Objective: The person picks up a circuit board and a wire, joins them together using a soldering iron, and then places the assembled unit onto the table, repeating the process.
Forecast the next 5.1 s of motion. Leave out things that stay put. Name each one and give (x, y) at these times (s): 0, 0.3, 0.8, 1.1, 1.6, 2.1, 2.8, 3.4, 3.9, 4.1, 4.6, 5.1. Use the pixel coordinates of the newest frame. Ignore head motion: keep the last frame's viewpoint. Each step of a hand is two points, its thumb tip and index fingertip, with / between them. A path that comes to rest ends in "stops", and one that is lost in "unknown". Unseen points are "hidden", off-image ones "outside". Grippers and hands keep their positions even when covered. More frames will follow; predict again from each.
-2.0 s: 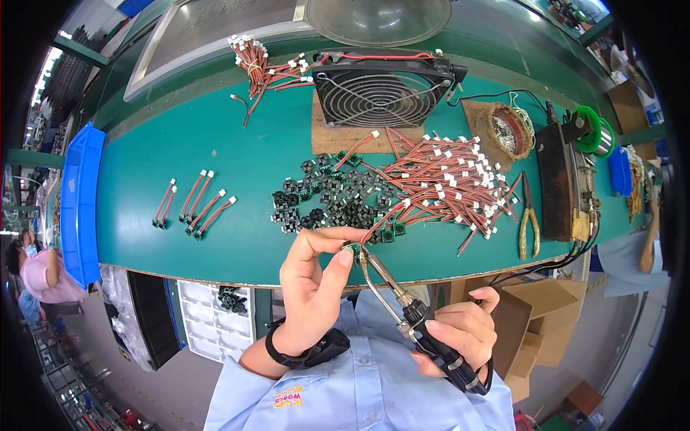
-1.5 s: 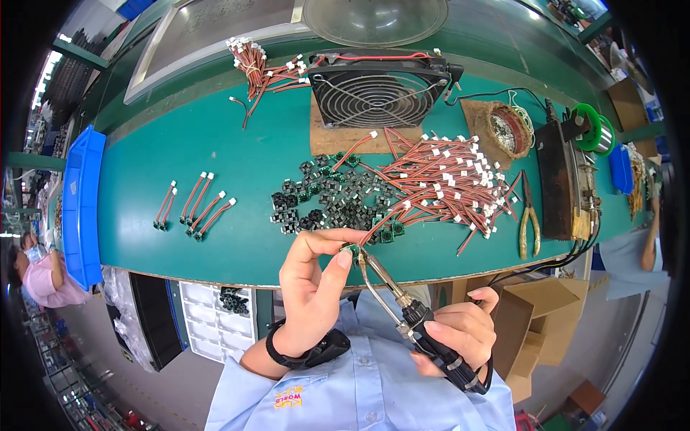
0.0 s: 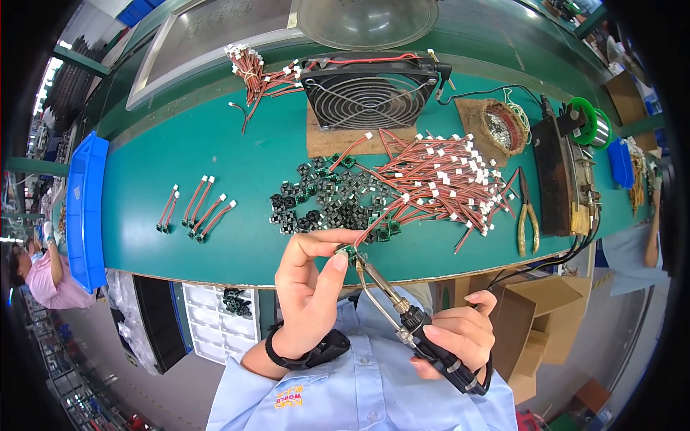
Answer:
black soldering iron: (418, 325) (444, 327) (524, 279) (501, 227) (496, 198) (481, 221) (442, 257) (436, 279) (438, 272) (429, 269) (465, 249) (449, 247)
small green circuit board with wire: (349, 253) (351, 259) (349, 273) (357, 277) (364, 268) (360, 251) (362, 251) (362, 251) (362, 251) (362, 251) (362, 255) (374, 285)
red-black wire with white plug: hidden hidden hidden hidden hidden (444, 253) (400, 285) (398, 297) (396, 305) (394, 297) (422, 283) (406, 302)
left hand: (342, 256)/(336, 253) (339, 256)/(334, 255) (336, 266)/(335, 264) (350, 273)/(347, 271) (361, 269)/(360, 259) (345, 257)/(344, 246) (381, 296)/(384, 289) (381, 313)/(389, 303) (382, 309)/(383, 302) (382, 300)/(382, 293) (354, 263)/(349, 247) (374, 287)/(378, 264)
right hand: (407, 354)/(422, 330) (421, 359)/(446, 330) (505, 280)/(528, 262) (474, 236)/(490, 227) (468, 207)/(476, 204) (431, 258)/(463, 242) (414, 305)/(426, 284) (415, 319)/(419, 307) (400, 317)/(418, 306) (402, 303)/(411, 294) (421, 287)/(456, 271) (403, 301)/(440, 280)

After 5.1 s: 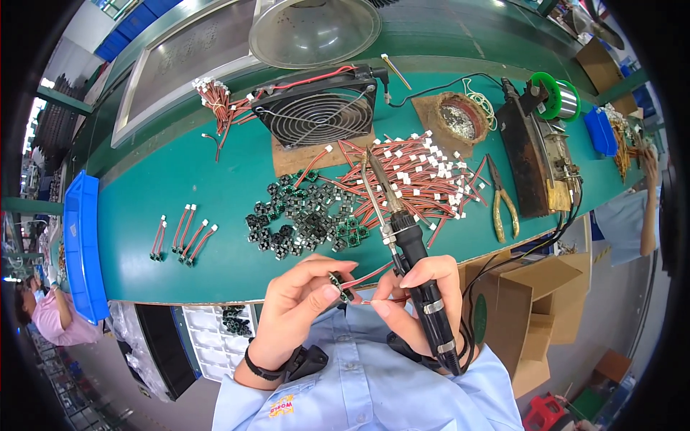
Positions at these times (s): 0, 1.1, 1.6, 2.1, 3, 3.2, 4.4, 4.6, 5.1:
black soldering iron: (412, 244) (381, 250) (383, 251) (383, 251) (381, 251) (381, 252) (378, 253) (379, 253) (407, 244)
red-black wire with white plug: (375, 302) (363, 308) (366, 308) (363, 307) (360, 308) (360, 309) (357, 311) (358, 311) (378, 294)
left hand: (341, 290)/(346, 268) (322, 289)/(342, 273) (322, 291)/(342, 274) (323, 291)/(340, 274) (323, 293)/(331, 274) (321, 294)/(330, 275) (324, 295)/(331, 275) (325, 298)/(334, 277) (338, 296)/(340, 283)
right hand: (375, 301)/(405, 276) (347, 313)/(375, 290) (348, 315)/(373, 292) (351, 309)/(375, 292) (354, 311)/(375, 291) (354, 311)/(375, 292) (356, 315)/(376, 294) (360, 314)/(377, 295) (366, 303)/(385, 274)

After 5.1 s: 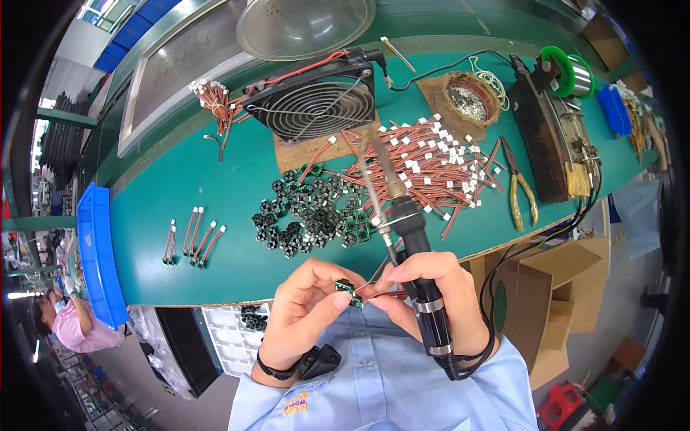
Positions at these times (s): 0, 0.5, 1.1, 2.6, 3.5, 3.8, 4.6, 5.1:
black soldering iron: (415, 239) (454, 281) (504, 231) (414, 313) (413, 320) (413, 322) (459, 197) (462, 190)
small green circuit board with wire: (349, 293) (319, 256) (309, 249) (317, 250) (314, 255) (313, 255) (200, 268) (190, 258)
red-black wire with white plug: (386, 294) (363, 233) (352, 219) (357, 222) (354, 221) (357, 222) (219, 237) (197, 232)
left hand: (345, 297)/(347, 282) (320, 256)/(318, 252) (304, 253)/(302, 250) (323, 255)/(316, 251) (317, 260)/(310, 254) (317, 262)/(309, 255) (206, 265)/(204, 264) (284, 269)/(270, 247)
right hand: (375, 303)/(391, 274) (432, 353)/(471, 280) (474, 238)/(506, 201) (407, 339)/(411, 316) (406, 343)/(411, 327) (408, 349)/(416, 329) (435, 204)/(446, 192) (431, 211)/(435, 203)

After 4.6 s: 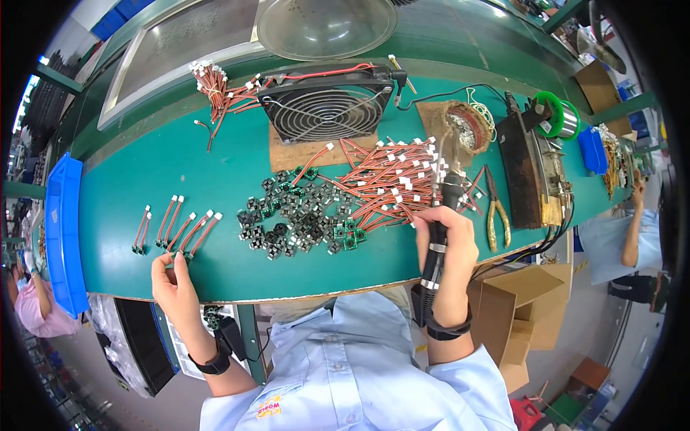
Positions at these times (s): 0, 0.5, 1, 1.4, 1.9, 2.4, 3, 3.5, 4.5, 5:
black soldering iron: (445, 215) (452, 209) (399, 268) (445, 244) (433, 239) (404, 255) (396, 255) (391, 260) (378, 257) (376, 258)
red-black wire with white plug: (195, 230) (175, 222) stops
small green circuit board: hidden hidden (330, 228) (335, 231) (362, 294) (348, 311) (342, 314) (343, 315) (334, 317) (333, 315)
red-black wire with white plug: (411, 218) (415, 220) (374, 289) (406, 275) (400, 286) (372, 312) (366, 313) (366, 314) (358, 314) (355, 314)
left hand: (180, 257)/(177, 256) (271, 269)/(260, 246) (363, 297)/(363, 290) (331, 240)/(330, 229) (344, 290)/(343, 277) (343, 305)/(342, 292) (334, 307)/(339, 295) (332, 308)/(336, 295) (325, 307)/(325, 295) (323, 305)/(326, 295)
right hand: (422, 220)/(435, 210) (419, 226)/(427, 219) (384, 299)/(386, 291) (401, 278)/(431, 265) (392, 289)/(428, 263) (362, 314)/(397, 286) (357, 316)/(390, 288) (352, 319)/(386, 292) (349, 320)/(377, 290) (350, 320)/(373, 284)

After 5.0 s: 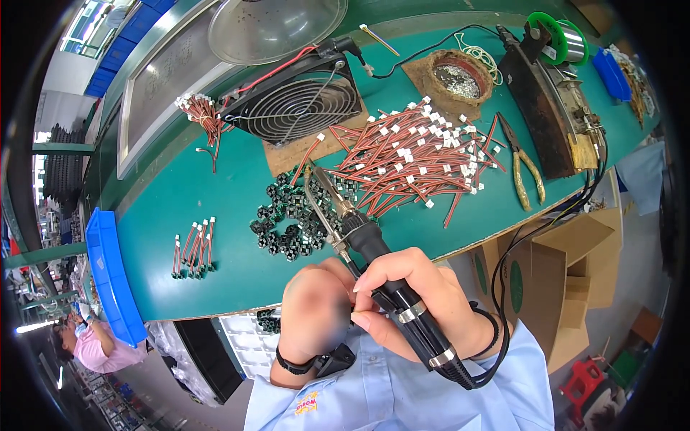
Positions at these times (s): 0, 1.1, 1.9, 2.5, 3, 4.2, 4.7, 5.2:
black soldering iron: (373, 250) (383, 241) (441, 283) hidden hidden (421, 311) (531, 195) (446, 302)
small green circuit board: (343, 314) (355, 311) (331, 252) (331, 252) (332, 252) (331, 255) (327, 265) (326, 256)
red-black wire with white plug: (357, 312) (372, 306) (362, 217) (362, 216) (362, 217) (361, 216) (369, 229) (361, 215)
left hand: (331, 305)/(336, 293) (343, 310)/(346, 293) (328, 260)/(317, 251) (330, 258)/(317, 253) (332, 258)/(319, 252) (332, 264)/(317, 255) (321, 268)/(310, 258) (323, 263)/(310, 257)
right hand: (357, 317)/(369, 280) (375, 305)/(375, 273) (422, 328)/(441, 285) unknown

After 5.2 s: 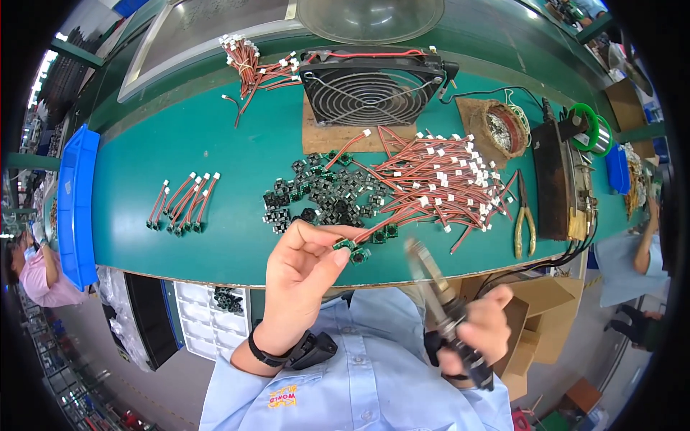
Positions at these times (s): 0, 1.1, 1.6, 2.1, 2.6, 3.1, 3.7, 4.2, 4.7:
black soldering iron: (451, 318) (421, 327) (517, 221) (432, 199) (464, 212) (428, 279) (416, 281) (454, 253) (441, 251)
small green circuit board: (351, 250) (355, 254) (346, 260) (349, 282) (346, 261) (350, 257) (350, 257) (352, 264) (375, 289)
red-black wire with white plug: (391, 220) (390, 217) (380, 224) (381, 266) (380, 257) (380, 256) (380, 256) (386, 259) (398, 287)
red-black wire with white plug: hidden hidden hidden hidden (430, 217) (390, 293) (387, 307) (415, 284) (398, 306)
left hand: (346, 256)/(335, 247) (352, 262)/(338, 251) (340, 266)/(328, 257) (344, 280)/(337, 273) (335, 269)/(330, 251) (372, 302)/(372, 293) (372, 312)/(377, 302) (344, 270)/(338, 256) (364, 289)/(371, 274)
right hand: (445, 344)/(475, 319) (405, 361)/(422, 333) (503, 209)/(524, 184) (424, 222)/(425, 206) (426, 226)/(444, 223) (408, 311)/(404, 300) (396, 314)/(402, 306) (411, 286)/(443, 276) (392, 304)/(431, 286)

